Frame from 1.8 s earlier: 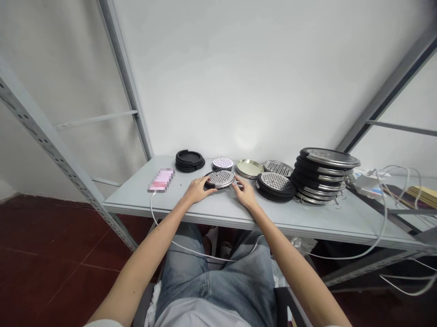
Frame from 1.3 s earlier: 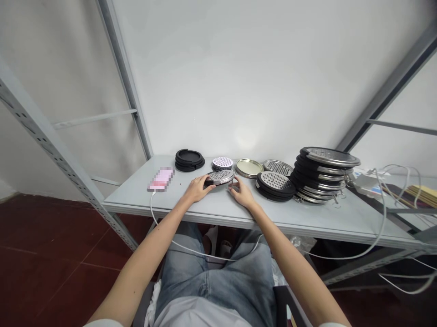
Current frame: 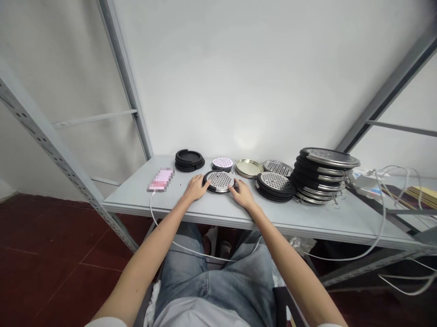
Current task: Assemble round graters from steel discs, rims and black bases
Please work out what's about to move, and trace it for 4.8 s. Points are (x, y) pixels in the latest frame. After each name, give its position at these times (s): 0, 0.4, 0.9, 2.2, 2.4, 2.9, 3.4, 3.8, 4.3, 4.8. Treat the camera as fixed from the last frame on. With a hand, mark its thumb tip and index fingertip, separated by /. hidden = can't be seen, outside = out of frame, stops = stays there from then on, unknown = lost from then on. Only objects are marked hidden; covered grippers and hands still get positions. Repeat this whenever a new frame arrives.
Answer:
left hand: (210, 181)/(207, 176) (212, 184)/(207, 176) (214, 186)/(209, 176) (216, 195)/(209, 175) (216, 195)/(209, 172) (216, 195)/(209, 174) (217, 201)/(215, 175) (217, 199)/(213, 176) stops
right hand: (229, 185)/(231, 180) (226, 189)/(229, 180) (224, 190)/(230, 179) (228, 188)/(228, 180) (230, 186)/(229, 182) (226, 192)/(227, 182) (229, 185)/(228, 180) (235, 182)/(233, 182) (230, 185)/(228, 180) (224, 193)/(224, 181)

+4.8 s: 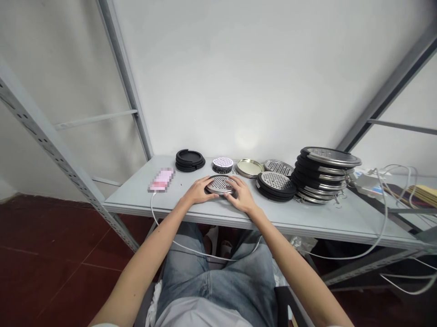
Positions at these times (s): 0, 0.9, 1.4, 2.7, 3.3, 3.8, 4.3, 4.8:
round steel grater with black base: (220, 185) (241, 174) (276, 177) stops
left hand: (218, 196)/(215, 178) (204, 177)/(206, 173) (203, 177)/(207, 181) (207, 182)/(208, 186) (211, 189)/(210, 183) (220, 184)/(219, 179) stops
right hand: (224, 193)/(224, 181) (248, 185)/(238, 181) (281, 184)/(273, 180) (266, 183)/(263, 177) (228, 185)/(227, 181) (228, 185)/(227, 182) (229, 185)/(227, 183) (234, 178)/(231, 174)

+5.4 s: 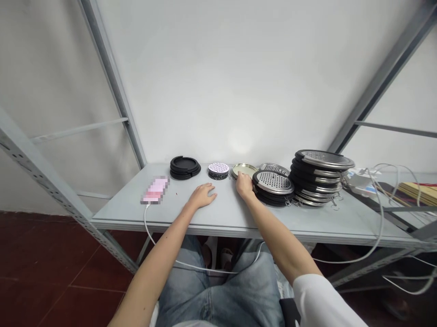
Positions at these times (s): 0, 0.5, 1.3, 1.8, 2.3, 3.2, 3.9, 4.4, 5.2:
gold-tinted round metal rim tray: (245, 170) (245, 169) (221, 184) (220, 192) stops
left hand: (216, 195)/(215, 188) (216, 195)/(216, 188) (210, 185)/(210, 179) (209, 192)/(213, 186) (220, 201)/(216, 185) (220, 201)/(216, 187) (218, 197)/(216, 188) stops
right hand: (243, 179)/(239, 176) (241, 175)/(237, 173) (226, 194)/(220, 192) (226, 194)/(223, 192) (231, 190)/(229, 186) (230, 191)/(227, 191) stops

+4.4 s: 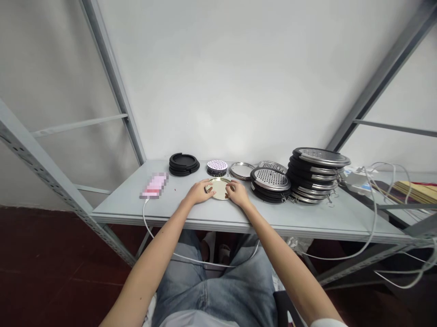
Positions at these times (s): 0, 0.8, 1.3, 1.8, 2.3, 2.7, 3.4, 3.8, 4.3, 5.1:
left hand: (214, 193)/(213, 185) (214, 192)/(213, 186) (213, 192)/(214, 186) (213, 191)/(213, 187) (213, 191)/(213, 187) (213, 191)/(213, 187) (215, 188)/(214, 179) (220, 177)/(216, 171) (224, 178)/(218, 171) (221, 175)/(216, 166)

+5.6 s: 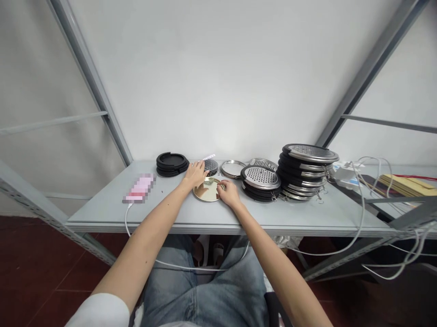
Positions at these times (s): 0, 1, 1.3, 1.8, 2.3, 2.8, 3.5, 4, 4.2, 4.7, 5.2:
white perforated disc: (205, 159) (206, 170) (211, 182) (212, 182) (211, 184) (210, 186) (208, 190) stops
left hand: (208, 170)/(206, 162) (202, 187)/(205, 174) (202, 202)/(206, 186) (197, 195)/(195, 184) (195, 192)/(199, 186) (194, 193)/(198, 184) (193, 194)/(197, 188) (193, 194)/(197, 191) (193, 195)/(197, 191) (193, 195)/(197, 190) (204, 206)/(198, 188)
right hand: (219, 186)/(217, 185) (229, 175)/(217, 184) (223, 179)/(219, 185) (224, 180)/(220, 183) (223, 181)/(220, 182) (223, 184)/(219, 186) (220, 186)/(216, 185) (220, 187)/(216, 186) stops

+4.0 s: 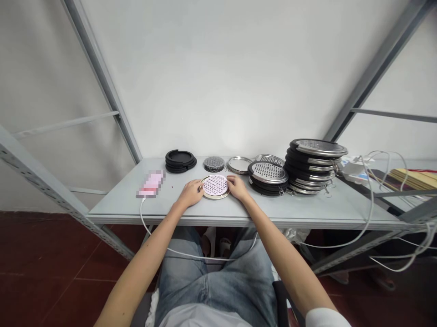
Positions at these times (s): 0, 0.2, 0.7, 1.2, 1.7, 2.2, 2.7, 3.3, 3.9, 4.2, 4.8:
left hand: (202, 189)/(205, 185) (202, 189)/(205, 186) (202, 189)/(206, 185) (214, 200)/(207, 183) (214, 199)/(206, 184) (214, 199)/(206, 184) (214, 199)/(207, 185) (222, 188)/(219, 180) stops

